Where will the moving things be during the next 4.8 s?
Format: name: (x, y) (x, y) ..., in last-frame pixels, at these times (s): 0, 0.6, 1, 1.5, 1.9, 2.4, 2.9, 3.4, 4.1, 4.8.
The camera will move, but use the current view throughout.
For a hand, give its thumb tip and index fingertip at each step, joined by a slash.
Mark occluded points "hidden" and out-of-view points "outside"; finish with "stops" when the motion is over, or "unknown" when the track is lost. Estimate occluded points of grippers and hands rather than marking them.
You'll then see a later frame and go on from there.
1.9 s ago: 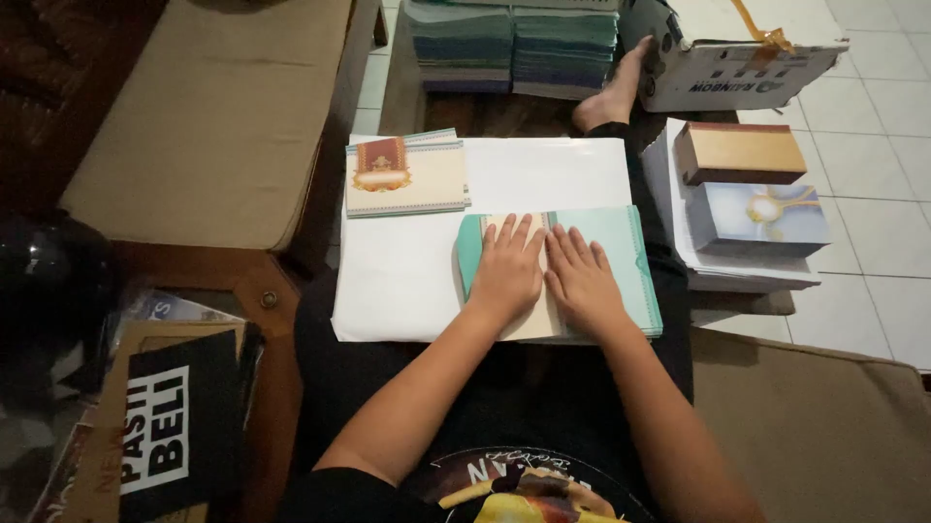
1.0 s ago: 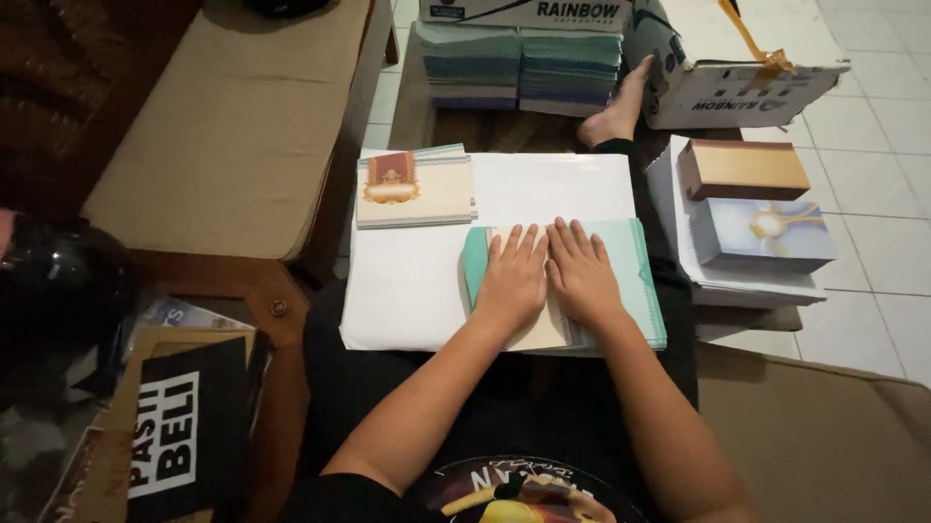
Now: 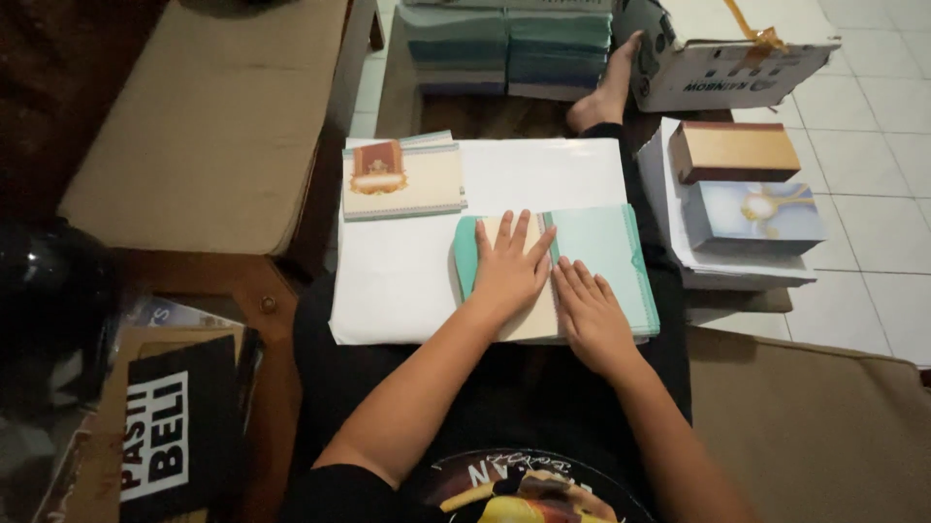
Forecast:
cream and teal invitation card: (519, 278) (521, 277) (523, 277) (517, 278) (519, 280) (545, 277) (457, 197) (408, 176) (410, 185) (410, 185)
cream and teal invitation card: (596, 267) (596, 267) (596, 267) (596, 267) (596, 267) (596, 267) (596, 267) (596, 267) (554, 273) (541, 269)
left hand: (548, 260)/(554, 231) (547, 255)/(550, 226) (552, 274)/(553, 240) (554, 345)/(563, 290) (539, 349)/(559, 312) (487, 280)/(508, 273) (410, 231)/(406, 231) (378, 193)/(317, 172) (560, 293)/(556, 253) (513, 269)/(516, 249)
right hand: (563, 309)/(551, 270) (561, 281)/(548, 248) (559, 278)/(550, 243) (563, 274)/(555, 240) (566, 268)/(560, 240) (583, 274)/(589, 239) (573, 237)/(562, 235) (545, 262)/(541, 257) (615, 273)/(649, 251) (573, 309)/(550, 285)

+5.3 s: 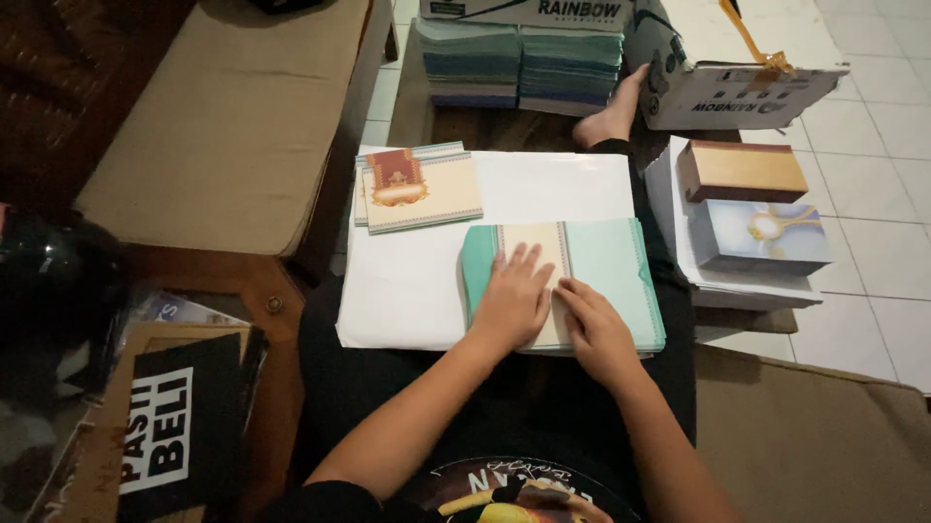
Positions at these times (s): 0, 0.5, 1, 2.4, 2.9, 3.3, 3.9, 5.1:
cream and teal invitation card: (535, 285) (539, 286) (541, 284) (542, 288) (559, 275) (587, 243) (519, 277) (530, 285)
left hand: (549, 292)/(554, 266) (556, 280)/(558, 247) (562, 247)/(569, 221) (556, 244)/(563, 221) (573, 290)/(590, 267) (520, 234)/(523, 229) (556, 269)/(550, 234) (536, 266)/(540, 230)
right hand: (569, 316)/(555, 288) (577, 294)/(558, 257) (582, 296)/(562, 254) (571, 331)/(574, 308) (597, 301)/(597, 286) (590, 283)/(625, 261) (569, 304)/(556, 302) (563, 302)/(544, 245)

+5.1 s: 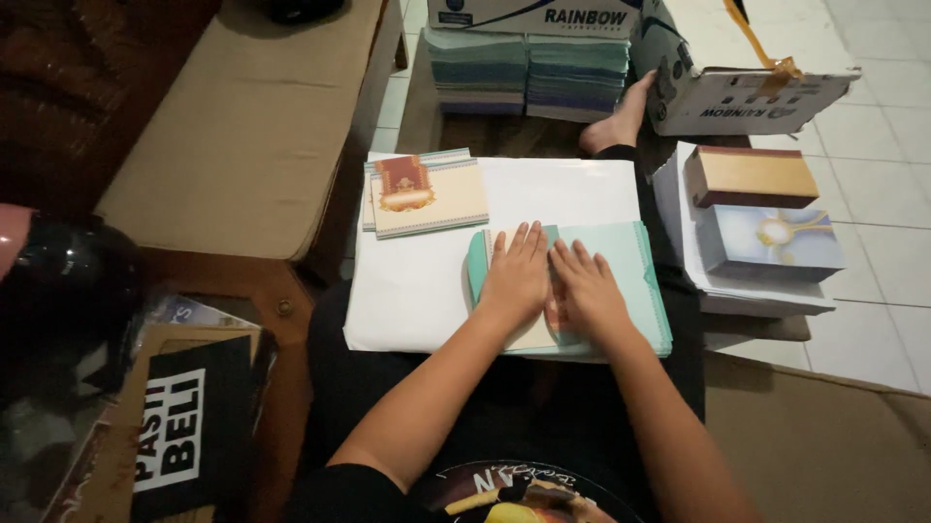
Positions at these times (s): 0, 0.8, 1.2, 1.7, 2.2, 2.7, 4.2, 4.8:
left hand: (540, 271)/(544, 235) (527, 271)/(543, 243) (551, 275)/(571, 269) (560, 276)/(566, 270) (557, 276)/(558, 280) (540, 273)/(543, 249) (538, 268)/(543, 232) (538, 267)/(540, 232)
right hand: (567, 307)/(548, 250) (547, 329)/(564, 277) (591, 307)/(595, 273) (587, 301)/(585, 276) (587, 293)/(567, 286) (565, 323)/(553, 287) (558, 324)/(553, 286) (545, 267)/(544, 235)

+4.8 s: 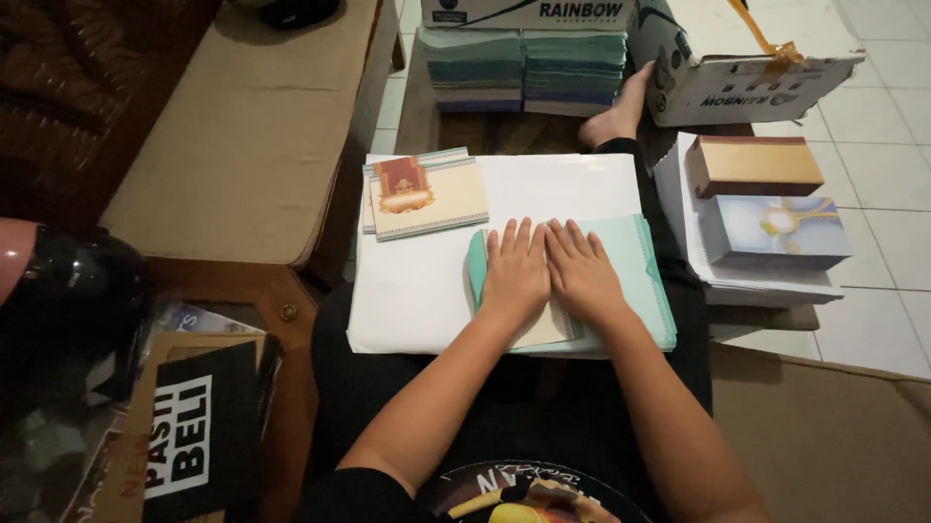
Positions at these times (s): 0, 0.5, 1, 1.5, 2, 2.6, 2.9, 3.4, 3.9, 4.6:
cream and teal invitation card: (529, 285) (525, 286) (551, 297) (581, 264) (425, 184) stops
cream and teal invitation card: (626, 276) (626, 276) (626, 276) (626, 276) (626, 276) (626, 276) (626, 276) (626, 276) (560, 284) (539, 282)
left hand: (539, 264)/(540, 229) (537, 262)/(535, 227) (553, 272)/(565, 235) (548, 300)/(571, 278) (400, 194)/(371, 177) (445, 223)/(406, 190) (485, 235)/(475, 215) (567, 298)/(564, 259) (575, 309)/(581, 274) (533, 294)/(533, 266)
right hand: (546, 264)/(544, 232) (552, 302)/(556, 263) (577, 285)/(580, 262) (623, 267)/(611, 272) (553, 287)/(547, 279) (556, 287)/(548, 279) (558, 286)/(550, 279) (613, 285)/(616, 267) (621, 288)/(663, 269) (602, 296)/(578, 283)

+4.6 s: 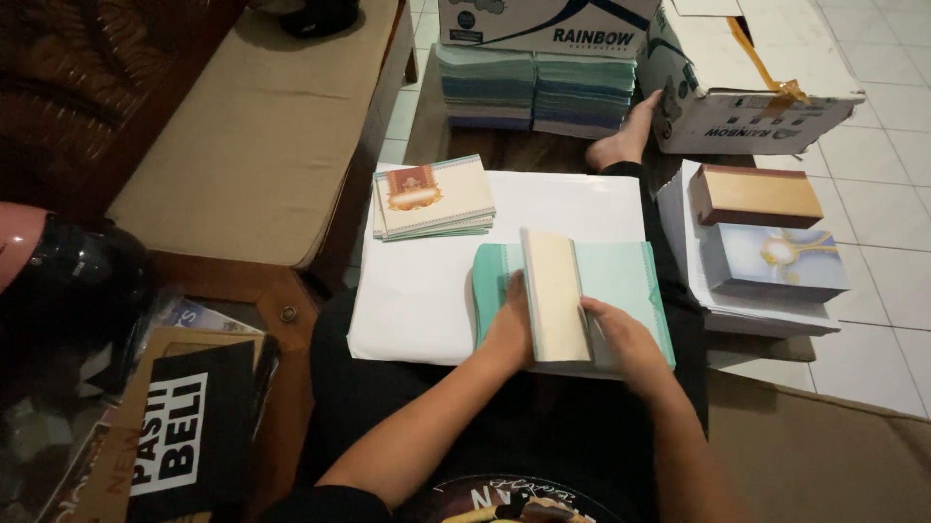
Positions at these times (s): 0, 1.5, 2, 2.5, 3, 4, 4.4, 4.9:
left hand: (537, 311)/(537, 283) (562, 270)/(564, 241) (557, 268)/(564, 239) (557, 271)/(566, 241) (563, 273)/(576, 246) (564, 270)/(571, 244) (563, 269)/(566, 239) (583, 302)/(592, 296)
right hand: (607, 316)/(582, 302) (588, 333)/(574, 292) (562, 308)/(568, 272) (565, 287)/(567, 254) (568, 322)/(573, 287) (572, 342)/(581, 304) (573, 365)/(577, 361) (585, 338)/(585, 339)

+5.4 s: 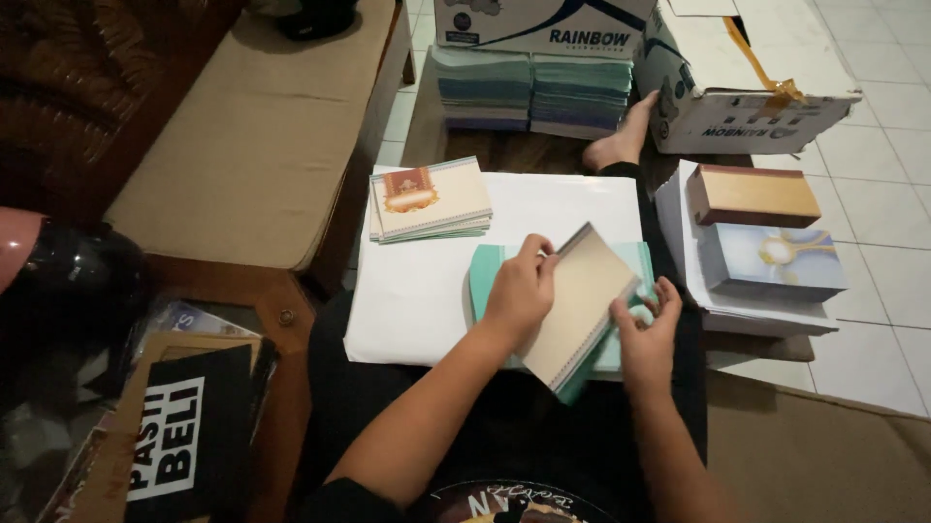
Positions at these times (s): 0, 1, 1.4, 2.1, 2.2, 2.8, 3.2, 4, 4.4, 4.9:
cream and teal invitation card: (579, 309) (528, 315) stops
left hand: (553, 259)/(551, 254) (549, 290)/(552, 262) (548, 289)/(549, 258) (545, 293)/(543, 260) (543, 295)/(542, 260) (534, 295)/(540, 264) (526, 287)/(543, 259) (551, 291)/(554, 298) (551, 286)/(560, 276) (543, 285)/(546, 260)
right hand: (614, 304)/(664, 282) (579, 334)/(552, 301) (569, 305)/(550, 260) (558, 327)/(550, 268) (565, 298)/(549, 257) (580, 360)/(563, 322) (579, 339)/(572, 306) (610, 317)/(590, 299) (551, 342)/(566, 300) (549, 311)/(550, 275)

